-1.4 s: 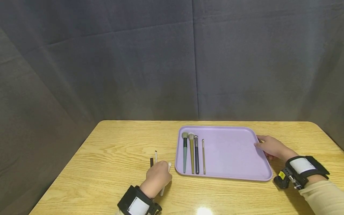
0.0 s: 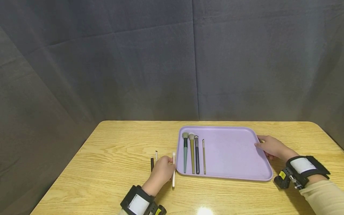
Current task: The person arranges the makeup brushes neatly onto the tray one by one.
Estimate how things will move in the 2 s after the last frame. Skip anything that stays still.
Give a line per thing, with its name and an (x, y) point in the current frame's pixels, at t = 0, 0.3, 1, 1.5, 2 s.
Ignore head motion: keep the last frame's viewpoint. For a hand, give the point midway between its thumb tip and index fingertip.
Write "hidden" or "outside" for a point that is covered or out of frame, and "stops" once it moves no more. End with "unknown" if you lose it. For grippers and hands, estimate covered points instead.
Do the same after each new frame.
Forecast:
short white makeup brush: (174, 171) (176, 169) (181, 164) (187, 161) (192, 158)
left hand: (175, 160) (177, 159) (183, 155) (188, 153) (192, 150)

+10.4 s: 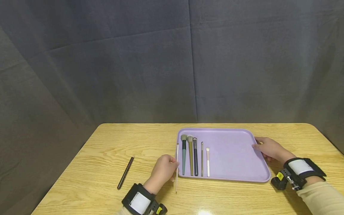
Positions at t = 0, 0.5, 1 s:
long thin white makeup brush with dark tip: (177, 168) (182, 168) (185, 168)
left hand: (178, 161) (183, 161) (186, 160)

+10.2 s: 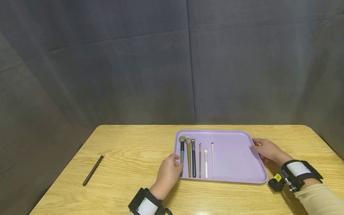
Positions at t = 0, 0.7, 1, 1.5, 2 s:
left hand: (182, 159) (170, 158) (164, 158) (157, 157) (148, 158)

